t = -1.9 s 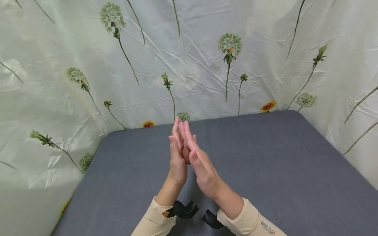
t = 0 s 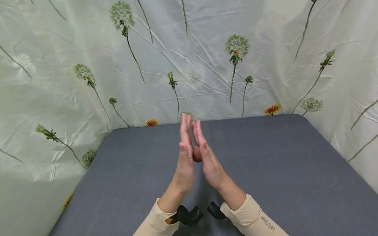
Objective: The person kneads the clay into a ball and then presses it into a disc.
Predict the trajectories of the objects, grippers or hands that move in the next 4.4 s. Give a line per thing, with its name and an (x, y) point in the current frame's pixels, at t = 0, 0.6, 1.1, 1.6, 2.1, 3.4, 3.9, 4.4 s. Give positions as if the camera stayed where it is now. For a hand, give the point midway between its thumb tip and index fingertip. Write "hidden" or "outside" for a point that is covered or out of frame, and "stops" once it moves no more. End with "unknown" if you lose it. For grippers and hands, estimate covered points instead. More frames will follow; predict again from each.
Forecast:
brown clay ball: (197, 154) (204, 153) (186, 154) (192, 153) (196, 151) (187, 152) (185, 151) (198, 150)
left hand: (180, 127) (189, 130) (171, 121) (176, 126) (184, 125) (175, 122) (171, 120) (185, 125)
right hand: (200, 130) (207, 125) (188, 138) (196, 133) (200, 129) (190, 136) (190, 135) (201, 127)

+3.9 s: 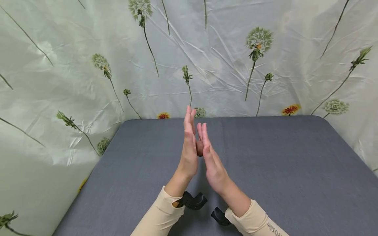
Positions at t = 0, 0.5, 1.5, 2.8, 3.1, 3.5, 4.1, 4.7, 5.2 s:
brown clay ball: (200, 149) (212, 149) (216, 149) (200, 151) (197, 154) (212, 148) (204, 149) (211, 149) (205, 148)
left hand: (187, 116) (201, 122) (205, 125) (185, 119) (183, 121) (199, 121) (192, 116) (199, 123) (193, 119)
right hand: (205, 133) (218, 125) (220, 124) (204, 135) (197, 142) (213, 127) (205, 132) (214, 126) (209, 131)

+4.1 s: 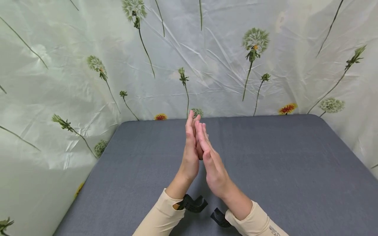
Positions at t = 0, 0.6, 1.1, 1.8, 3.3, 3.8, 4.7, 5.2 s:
brown clay ball: (200, 152) (207, 152) (201, 151) (209, 151) (198, 152) (203, 151) (204, 152) (209, 152)
left hand: (188, 120) (195, 126) (189, 122) (194, 124) (186, 119) (193, 122) (188, 122) (190, 125)
right hand: (201, 136) (211, 129) (205, 134) (212, 128) (199, 136) (205, 134) (205, 132) (217, 128)

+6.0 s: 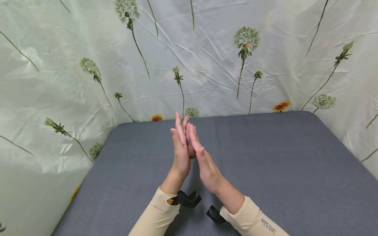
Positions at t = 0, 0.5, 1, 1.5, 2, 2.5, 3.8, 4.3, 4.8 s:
brown clay ball: (192, 151) (209, 151) (196, 152) (194, 154) (206, 152) (200, 152) (192, 153) (204, 152) (191, 153)
left hand: (172, 119) (195, 127) (179, 121) (178, 120) (193, 125) (182, 122) (174, 118) (192, 124) (175, 119)
right hand: (194, 135) (213, 123) (200, 132) (194, 136) (209, 125) (200, 131) (192, 136) (205, 127) (193, 136)

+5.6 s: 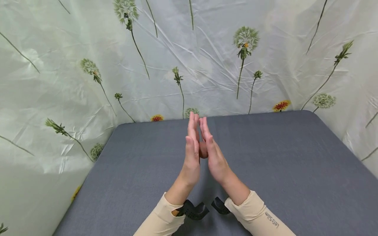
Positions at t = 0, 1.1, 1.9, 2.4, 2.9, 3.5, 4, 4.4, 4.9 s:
brown clay ball: (203, 150) (200, 152) (205, 152) (193, 153) (210, 153) (191, 153) (208, 153) (193, 153) (209, 153)
left hand: (188, 123) (183, 123) (194, 125) (177, 120) (196, 130) (171, 120) (192, 127) (175, 119) (193, 128)
right hand: (206, 126) (202, 129) (209, 124) (195, 135) (213, 123) (191, 138) (210, 124) (195, 134) (212, 122)

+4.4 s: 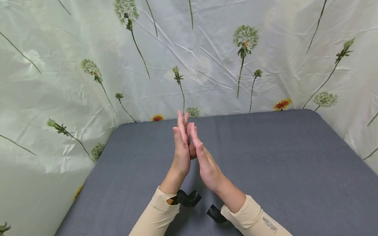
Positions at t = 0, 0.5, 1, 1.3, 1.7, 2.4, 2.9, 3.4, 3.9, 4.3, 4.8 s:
brown clay ball: (193, 151) (210, 151) (192, 151) (208, 151) (199, 151) (208, 151) (195, 151) (207, 152) (198, 151) stops
left hand: (175, 118) (193, 126) (173, 118) (192, 124) (180, 120) (195, 126) (181, 120) (194, 125) (181, 121) (180, 122) (185, 122)
right hand: (195, 132) (212, 120) (195, 132) (210, 121) (200, 128) (210, 121) (195, 131) (208, 122) (203, 128) (207, 125) (206, 125)

